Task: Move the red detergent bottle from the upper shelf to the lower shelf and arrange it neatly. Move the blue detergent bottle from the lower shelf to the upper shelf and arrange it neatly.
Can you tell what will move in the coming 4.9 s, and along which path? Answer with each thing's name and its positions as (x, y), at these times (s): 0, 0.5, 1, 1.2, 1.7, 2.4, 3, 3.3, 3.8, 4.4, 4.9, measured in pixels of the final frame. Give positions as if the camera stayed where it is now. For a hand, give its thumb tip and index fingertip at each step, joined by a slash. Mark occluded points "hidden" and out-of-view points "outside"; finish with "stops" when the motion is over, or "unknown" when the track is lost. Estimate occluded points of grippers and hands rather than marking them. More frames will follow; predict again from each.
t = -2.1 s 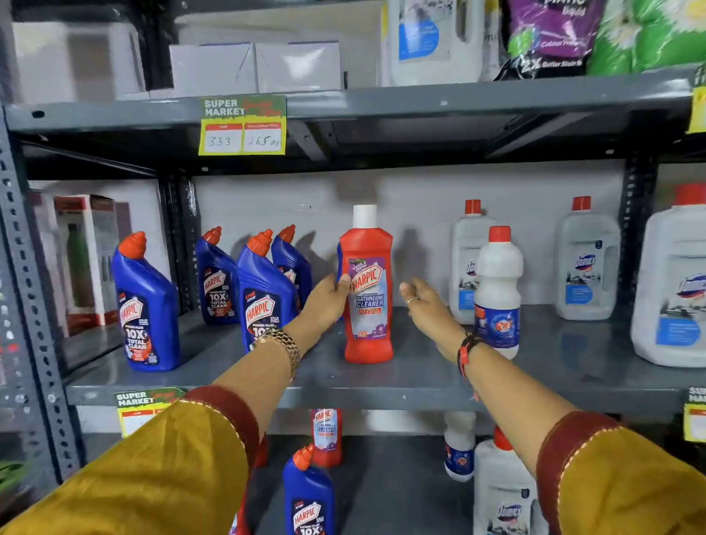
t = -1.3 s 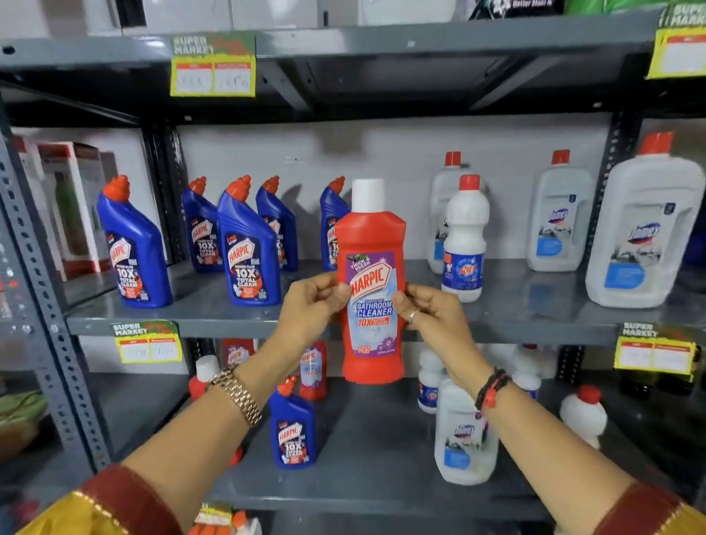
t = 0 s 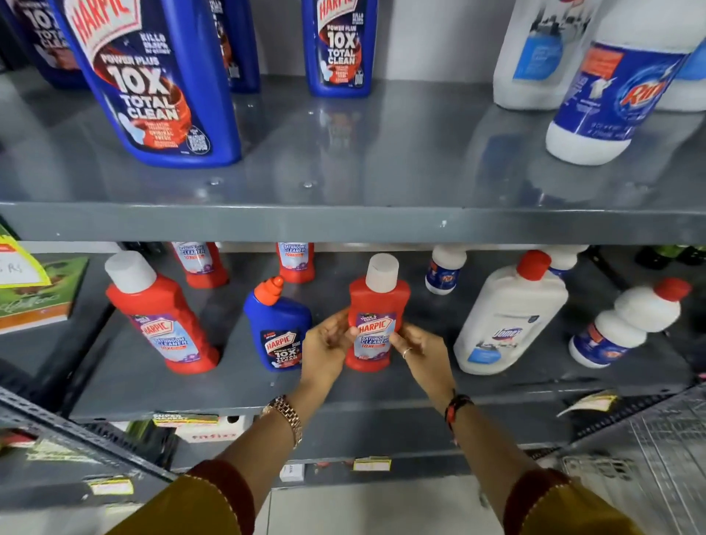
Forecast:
red Harpic bottle with white cap: (375, 318) (374, 323) (374, 323) (374, 323) (374, 323) (374, 323) (374, 323) (374, 323) (374, 323) (376, 316) (339, 317)
blue Harpic bottle with orange cap: (278, 328) (278, 328) (288, 348) (303, 348) outside (357, 10) (358, 26) (358, 21) (354, 108) stops
left hand: (354, 335)/(351, 316) (253, 368)/(247, 347) (279, 375)/(279, 352) (291, 376)/(293, 344) (337, 111)/(340, 36) (292, 72)/outside (157, 123)/(151, 77) (156, 121)/(152, 76) (164, 262)/(169, 235) (332, 369)/(333, 346) (321, 359)/(317, 338)
right hand: (388, 341)/(385, 328) (328, 371)/(334, 350) (304, 378)/(308, 347) (326, 379)/(325, 349) (422, 117)/(460, 1) (376, 98)/(397, 52) (357, 138)/(361, 99) (356, 133)/(361, 99) (469, 172)/(497, 145) (383, 346)/(391, 323) (342, 341)/(352, 327)

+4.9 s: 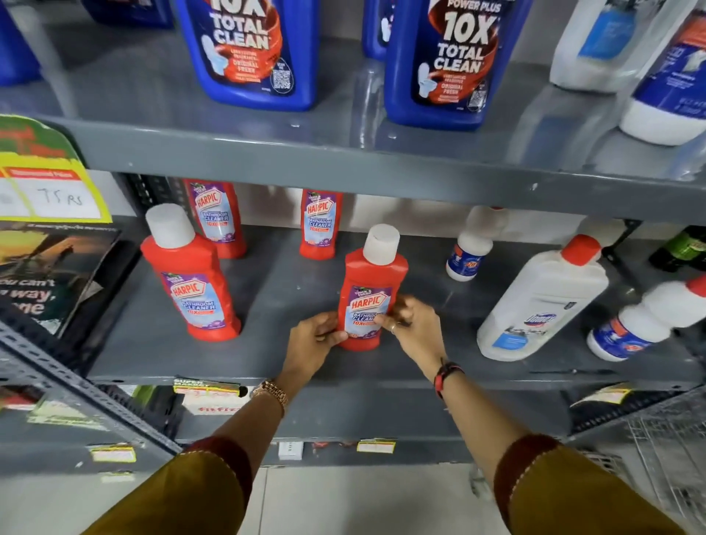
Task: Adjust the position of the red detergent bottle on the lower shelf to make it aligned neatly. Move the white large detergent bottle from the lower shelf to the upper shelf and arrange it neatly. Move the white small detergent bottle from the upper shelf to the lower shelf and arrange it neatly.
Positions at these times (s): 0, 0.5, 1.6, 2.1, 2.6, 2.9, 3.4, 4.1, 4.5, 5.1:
red Harpic bottle with white cap: (368, 293) (316, 286) stops
large white Domex bottle: (541, 302) (541, 302) (541, 302) (541, 302) (563, 307) (639, 363) outside outside outside outside
small white Rin bottle: (675, 79) (675, 79) (675, 79) (675, 79) (675, 79) (675, 79) (675, 79) (675, 79) (665, 13) outside
left hand: (347, 335)/(342, 314) (275, 339)/(273, 328) (252, 378)/(259, 366) (425, 363)/(432, 355) (505, 327)/(501, 308) (554, 370)/(539, 351) outside outside outside outside
right hand: (373, 317)/(382, 304) (323, 315)/(336, 296) (388, 364)/(384, 341) (537, 368)/(539, 351) (549, 324)/(550, 326) (609, 374)/(626, 384) outside outside outside outside

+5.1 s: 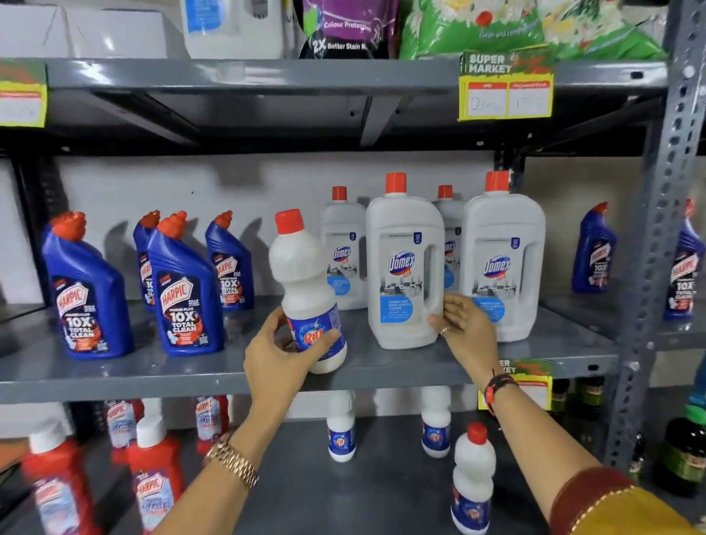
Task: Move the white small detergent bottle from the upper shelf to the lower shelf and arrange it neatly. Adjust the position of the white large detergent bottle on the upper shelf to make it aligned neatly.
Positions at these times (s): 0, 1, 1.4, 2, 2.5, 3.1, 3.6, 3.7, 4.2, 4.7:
large white Domex bottle: (404, 268) (397, 318) (397, 318) (397, 318) (397, 318) (397, 318) (401, 270) (401, 269) (344, 270) (339, 273)
small white Rin bottle: (308, 293) (318, 490) (336, 481) (335, 482) (334, 484) (328, 492) stops
left hand: (335, 341)/(301, 315) (345, 527)/(314, 494) (357, 520)/(326, 484) (352, 530)/(327, 489) (348, 531)/(326, 489) (308, 433)/(313, 423) (360, 326)/(351, 316) (372, 322)/(358, 312) (338, 321)/(321, 308) (331, 325)/(310, 313)
right hand: (426, 319)/(438, 298) (409, 371)/(413, 351) (410, 371)/(411, 349) (411, 371)/(412, 349) (411, 371)/(411, 350) (409, 373)/(413, 343) (427, 320)/(438, 312) (427, 310)/(434, 316) (359, 317)/(370, 313) (367, 321)/(370, 309)

